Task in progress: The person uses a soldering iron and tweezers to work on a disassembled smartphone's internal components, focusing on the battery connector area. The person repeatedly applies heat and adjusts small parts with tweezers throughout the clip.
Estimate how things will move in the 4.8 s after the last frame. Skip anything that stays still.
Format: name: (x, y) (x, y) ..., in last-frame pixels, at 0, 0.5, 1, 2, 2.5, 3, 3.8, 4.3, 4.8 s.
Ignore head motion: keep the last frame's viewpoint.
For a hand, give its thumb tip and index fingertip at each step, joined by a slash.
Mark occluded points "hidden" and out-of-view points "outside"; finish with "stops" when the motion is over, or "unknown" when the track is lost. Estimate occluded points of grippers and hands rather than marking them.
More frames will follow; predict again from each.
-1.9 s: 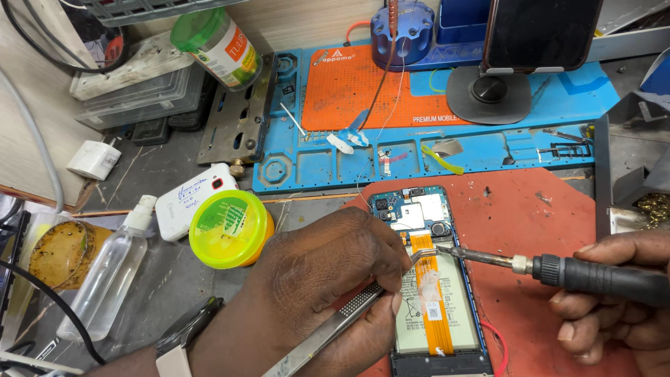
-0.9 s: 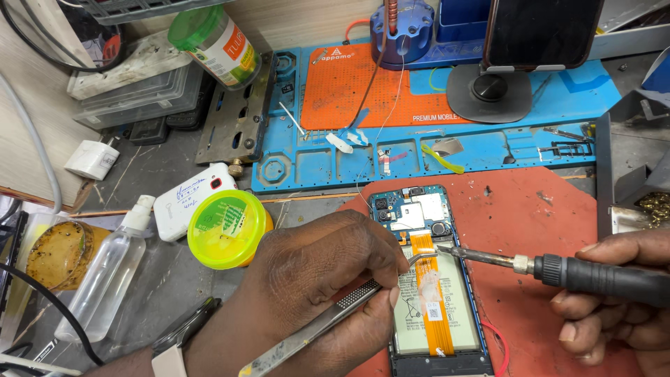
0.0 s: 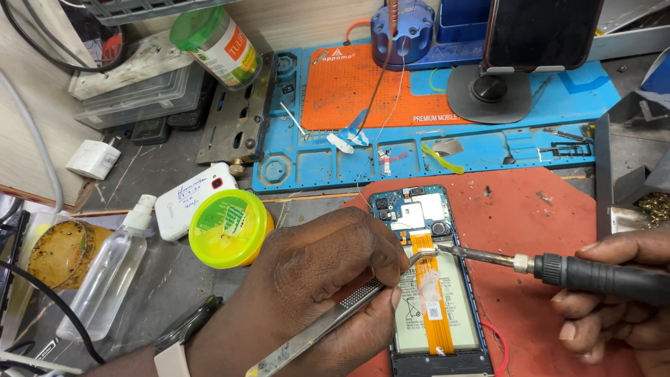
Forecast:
metal curved tweezers: (339, 312) (339, 313) (342, 312) (342, 312) (343, 312) (341, 310) (338, 309) (336, 306) (342, 299)
left hand: (385, 299)/(390, 276) (395, 300)/(390, 276) (392, 299)/(392, 274) (396, 303)/(393, 276) (402, 301)/(391, 278) (400, 300)/(386, 279) (398, 296)/(380, 282) (395, 294)/(386, 275) (391, 291)/(377, 275)
right hand: (652, 256)/(593, 247) (654, 260)/(599, 250) (648, 257)/(595, 250) (667, 245)/(593, 248) outside/(591, 251) (659, 241)/(585, 246) (654, 258)/(596, 247) (659, 258)/(601, 250) (660, 243)/(596, 253)

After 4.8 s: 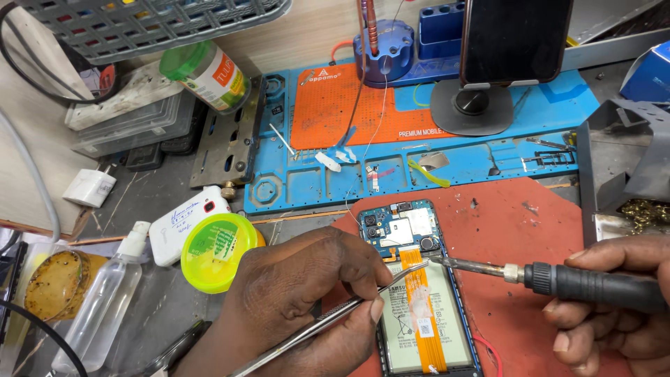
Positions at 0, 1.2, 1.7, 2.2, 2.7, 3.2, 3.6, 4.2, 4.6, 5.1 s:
metal curved tweezers: (327, 319) (336, 312) (333, 313) (332, 314) (332, 313) (334, 310) (335, 310) (301, 290) (281, 282) (289, 302)
soldering iron with dark handle: (563, 282) (563, 284) (561, 283) (563, 283) (560, 282) (571, 280) (569, 282) (569, 283) (569, 281) (590, 278)
left hand: (376, 309)/(360, 294) (379, 306)/(362, 292) (377, 306)/(360, 288) (377, 305)/(361, 288) (375, 304)/(361, 288) (377, 304)/(357, 291) (378, 304)/(359, 289) (361, 288)/(345, 272) (342, 284)/(332, 264) (337, 301)/(335, 284)
right hand: (646, 248)/(584, 260) (645, 255)/(585, 254) (646, 249)/(582, 254) (649, 255)/(587, 256) (647, 250)/(585, 256) (664, 265)/(600, 251) (665, 265)/(600, 252) (660, 261)/(597, 256) (628, 281)/(587, 255) (604, 272)/(587, 284)

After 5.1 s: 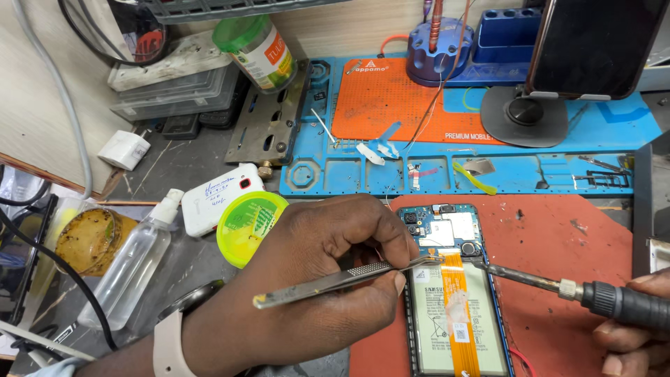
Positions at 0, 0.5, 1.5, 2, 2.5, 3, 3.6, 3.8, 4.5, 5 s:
metal curved tweezers: (345, 279) (348, 279) (338, 259) (343, 255) (348, 257) (349, 259) (350, 261) (348, 258) (359, 266) (359, 268)
soldering iron with dark handle: (616, 303) (615, 304) (619, 286) (612, 278) (606, 285) (604, 286) (604, 286) (608, 289) (621, 278) (623, 276)
left hand: (395, 284)/(393, 267) (397, 282)/(397, 264) (393, 272)/(386, 260) (400, 281)/(395, 266) (398, 282)/(397, 268) (400, 282)/(395, 268) (399, 285)/(397, 267) (396, 281)/(394, 263) (400, 282)/(412, 260) (405, 286)/(414, 262)
right hand: (632, 299)/(611, 309) (625, 314)/(633, 296) (668, 277)/(633, 284) (666, 307)/(646, 278) (664, 303)/(633, 280) (661, 304)/(630, 281) (664, 305)/(631, 279) outside/(637, 279) outside/(629, 276) outside/(633, 280)

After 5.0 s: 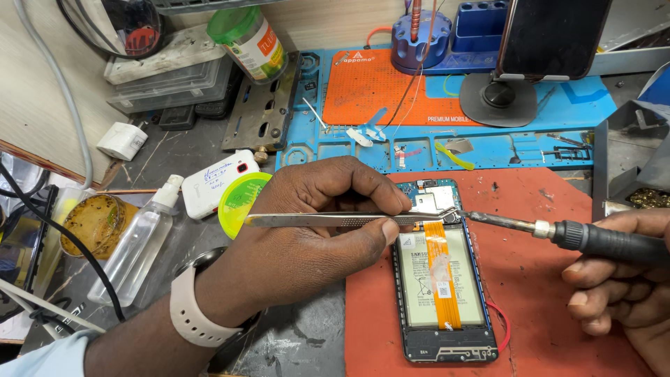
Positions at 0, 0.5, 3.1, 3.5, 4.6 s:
metal curved tweezers: (350, 220) (330, 202) (335, 179) (334, 178) (340, 179)
soldering iron with dark handle: (587, 239) (579, 236) hidden (632, 265) (610, 233)
left hand: (390, 231)/(398, 214) (372, 208)/(378, 192) (378, 198)/(377, 183) (377, 197)/(376, 182) (368, 199)/(365, 187)

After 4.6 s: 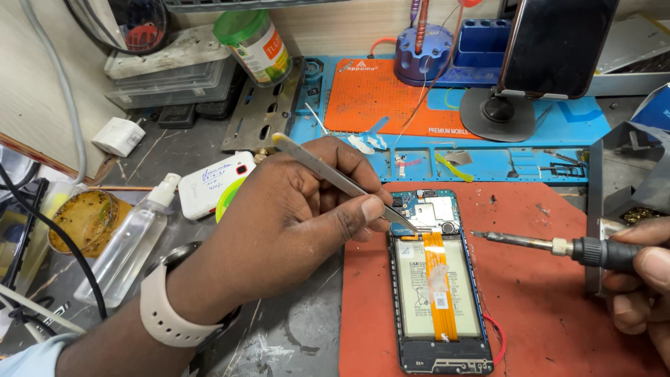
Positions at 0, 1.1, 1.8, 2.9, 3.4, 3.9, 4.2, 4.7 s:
metal curved tweezers: (349, 185) (376, 252) (380, 248) (379, 243) (382, 241) (377, 230) (363, 213) (361, 206)
soldering iron with dark handle: (606, 253) (600, 256) (597, 255) (596, 257) stops
left hand: (376, 207)/(373, 195) (402, 268)/(411, 249) (401, 267)/(416, 243) (398, 262)/(412, 240) (396, 260)/(411, 238) (400, 247)/(402, 227) (392, 230)/(391, 213) (384, 224)/(388, 211)
right hand: (648, 257)/(633, 254) (645, 259)/(634, 257) (639, 255)/(628, 252) (637, 256)/(625, 250) (634, 257)/(622, 252) (636, 259)/(627, 254) (630, 260)/(622, 249) (631, 262)/(621, 255)

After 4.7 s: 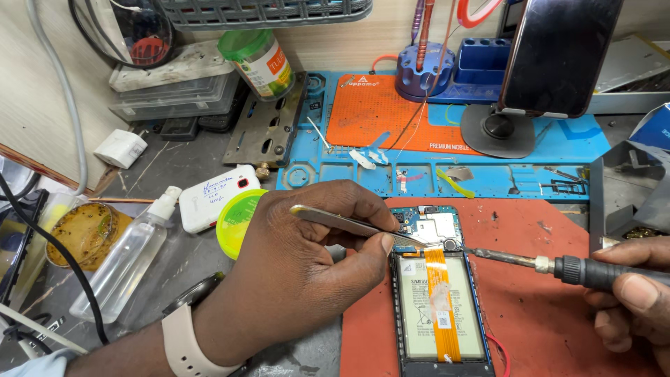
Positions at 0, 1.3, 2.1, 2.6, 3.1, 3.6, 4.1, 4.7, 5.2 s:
soldering iron with dark handle: (588, 273) (580, 277) (579, 279) (578, 279) (575, 277) stops
left hand: (385, 246)/(389, 233) (385, 239)/(388, 233) (386, 236)/(387, 229) stops
right hand: (626, 278)/(616, 270) (622, 290)/(606, 263) (615, 291)/(601, 262) (617, 291)/(603, 262) (615, 293)/(606, 266) (615, 293)/(603, 263) (610, 295)/(599, 268) stops

